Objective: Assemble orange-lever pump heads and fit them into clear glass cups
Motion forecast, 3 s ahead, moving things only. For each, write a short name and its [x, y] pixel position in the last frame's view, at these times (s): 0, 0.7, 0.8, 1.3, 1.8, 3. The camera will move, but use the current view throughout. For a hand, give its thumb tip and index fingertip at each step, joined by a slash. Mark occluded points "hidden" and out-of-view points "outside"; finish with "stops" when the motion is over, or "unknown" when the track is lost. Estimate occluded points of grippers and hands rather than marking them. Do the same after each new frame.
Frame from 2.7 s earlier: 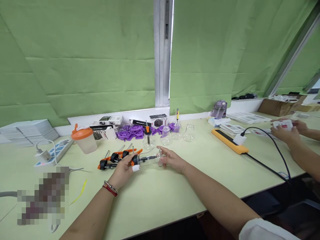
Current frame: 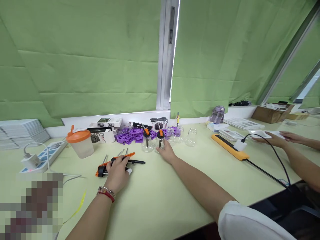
orange-lever black pump head: [128, 161] [131, 162] [132, 163] [136, 165] [135, 162] [140, 165]
clear glass cup: [170, 137] [170, 137] [170, 137] [171, 136] [175, 139] [161, 165]
left hand: [127, 169]/[131, 158] [124, 168]/[132, 157] [125, 169]/[132, 158] [132, 170]/[136, 160] [134, 166]/[136, 155] [142, 171]/[143, 157]

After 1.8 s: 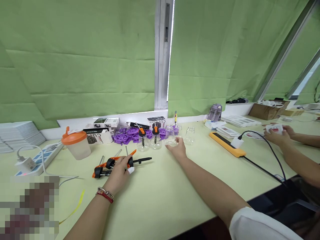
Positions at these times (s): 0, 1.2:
clear glass cup: [171, 139] [156, 165]
left hand: [131, 167]/[133, 155] [139, 171]/[140, 157]
right hand: [167, 144]/[175, 138] [163, 170]/[155, 158]

